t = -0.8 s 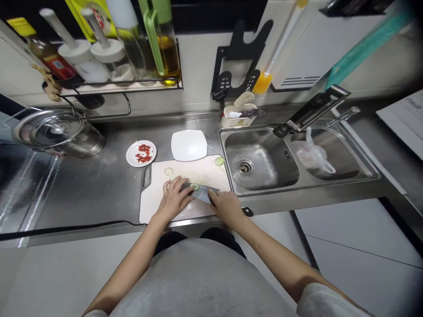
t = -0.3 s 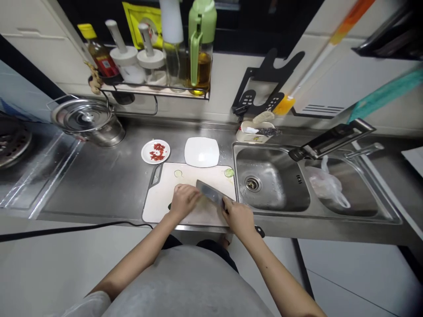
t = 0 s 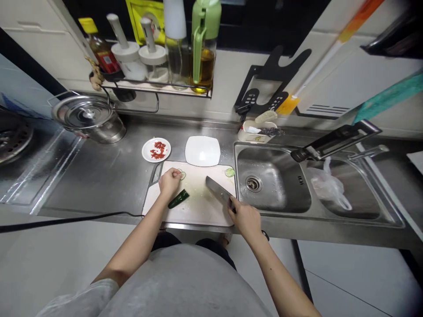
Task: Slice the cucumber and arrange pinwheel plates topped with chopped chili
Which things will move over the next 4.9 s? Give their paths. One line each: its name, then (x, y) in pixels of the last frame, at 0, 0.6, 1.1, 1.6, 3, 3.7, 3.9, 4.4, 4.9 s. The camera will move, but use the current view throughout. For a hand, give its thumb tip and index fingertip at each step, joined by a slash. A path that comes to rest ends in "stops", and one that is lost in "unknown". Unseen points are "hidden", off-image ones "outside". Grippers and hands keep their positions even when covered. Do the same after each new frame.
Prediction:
kitchen knife: (221, 192) (218, 191) (196, 195) (194, 197) (190, 194) stops
dark green cucumber piece: (178, 199) (178, 199) (184, 194) stops
left hand: (181, 173)/(180, 173) (179, 171)/(179, 168) (182, 196)/(185, 192) stops
right hand: (230, 206)/(231, 200) (225, 205)/(225, 203) (205, 208)/(205, 209) (201, 212)/(202, 213) (201, 213)/(197, 211) stops

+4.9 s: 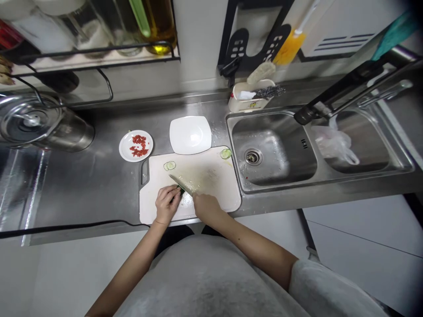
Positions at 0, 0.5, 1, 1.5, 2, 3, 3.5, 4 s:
kitchen knife: (187, 187) (188, 186) (207, 190) (208, 191) (210, 188) (190, 192) stops
dark green cucumber piece: (177, 193) (175, 197) (172, 199) (169, 202) (169, 202) (175, 196) stops
thin cucumber slice: hidden hidden (197, 182) (196, 177) (175, 165) stops
left hand: (179, 193)/(180, 190) (173, 192)/(171, 184) (192, 181)/(191, 173) (192, 176)/(193, 176) (172, 164)/(173, 163) (178, 195)/(180, 190) stops

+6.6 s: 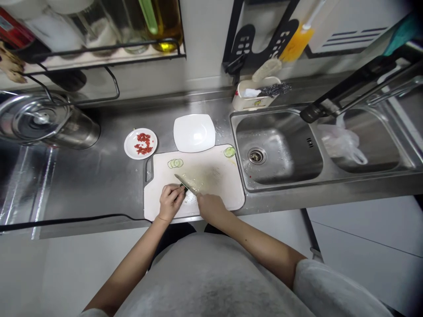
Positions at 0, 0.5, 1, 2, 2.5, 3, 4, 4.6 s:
kitchen knife: (189, 186) (191, 186) (210, 187) (220, 187) (214, 183) (191, 190) stops
thin cucumber slice: hidden hidden (197, 180) (182, 163) stops
left hand: (182, 191)/(185, 188) (183, 192)/(185, 188) (193, 179)/(193, 172) (178, 163)/(179, 160) (165, 181)/(167, 177) (181, 192)/(182, 187) (182, 192)/(184, 191) (182, 192)/(184, 191)
right hand: (203, 202)/(199, 201) (202, 198)/(203, 198) (219, 198)/(217, 181) (234, 200)/(232, 188) (222, 195)/(223, 194) (201, 204)/(203, 202) (207, 210)/(202, 206) (204, 208)/(199, 206)

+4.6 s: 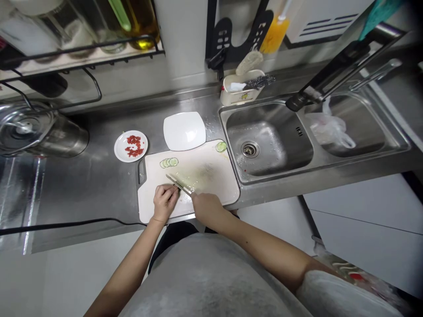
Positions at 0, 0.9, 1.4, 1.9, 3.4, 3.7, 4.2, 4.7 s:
kitchen knife: (183, 187) (184, 186) (186, 186) (184, 185) (214, 184) (216, 183) (212, 178) (192, 186)
thin cucumber slice: hidden hidden hidden hidden (190, 168) (179, 161) stops
left hand: (176, 190)/(178, 189) (176, 190)/(178, 189) (177, 190)/(178, 188) (176, 190)/(178, 187) (188, 168)/(189, 169) (175, 160)/(178, 162) (160, 160)/(161, 158) (171, 191)/(174, 186)
right hand: (199, 204)/(195, 202) (198, 203)/(194, 201) (199, 203)/(195, 202) (198, 201)/(194, 201) (229, 196)/(227, 184) (231, 196)/(229, 184) (222, 190)/(221, 186) (202, 198)/(205, 198)

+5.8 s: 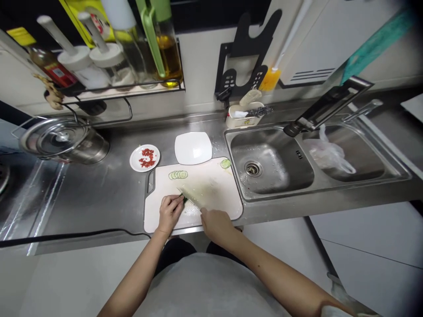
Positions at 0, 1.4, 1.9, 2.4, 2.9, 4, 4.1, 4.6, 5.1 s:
kitchen knife: (193, 199) (190, 199) (188, 198) (189, 197) (190, 198) (188, 195) (188, 194) (196, 192) (211, 199)
thin cucumber slice: hidden hidden hidden hidden hidden hidden hidden (194, 188) (201, 192)
left hand: (181, 201)/(184, 197) (181, 200)/(183, 198) (180, 200)/(183, 198) (181, 200)/(183, 198) (180, 200)/(182, 198) (180, 200)/(182, 197) (180, 199)/(182, 197) (174, 195)/(172, 188) (202, 189)/(203, 188)
right hand: (203, 216)/(203, 215) (201, 218)/(198, 216) (200, 216)/(198, 214) (202, 217)/(198, 215) (204, 216)/(200, 215) (199, 211)/(196, 212) (199, 211)/(196, 212) (205, 207)/(207, 200) (222, 206)/(216, 195)

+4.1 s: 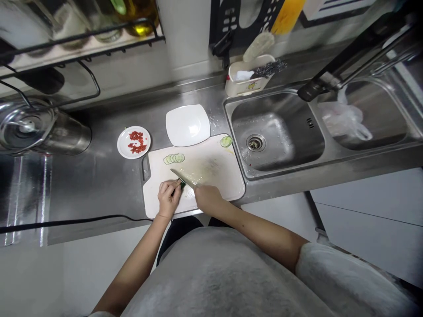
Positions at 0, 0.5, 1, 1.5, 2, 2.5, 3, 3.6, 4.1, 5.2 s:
kitchen knife: (186, 180) (195, 177) (212, 184) (216, 183) (216, 183) (216, 176) (193, 183) (190, 186) (189, 186) (185, 182)
thin cucumber slice: hidden (192, 173) (200, 177) (191, 159) (186, 158) stops
left hand: (178, 186)/(181, 183) (171, 183)/(168, 175) (201, 174)/(202, 173) (187, 159)/(188, 158) (180, 157)/(183, 156) (160, 171)/(161, 167) (177, 189)/(178, 184) (179, 187)/(181, 182) stops
right hand: (200, 196)/(197, 196) (206, 192)/(207, 184) (224, 190)/(217, 179) (232, 197)/(228, 183) (231, 197)/(229, 184) (227, 189)/(226, 184) (205, 196)/(206, 193) (202, 199)/(204, 198) (204, 201)/(202, 198) (202, 200)/(198, 198)

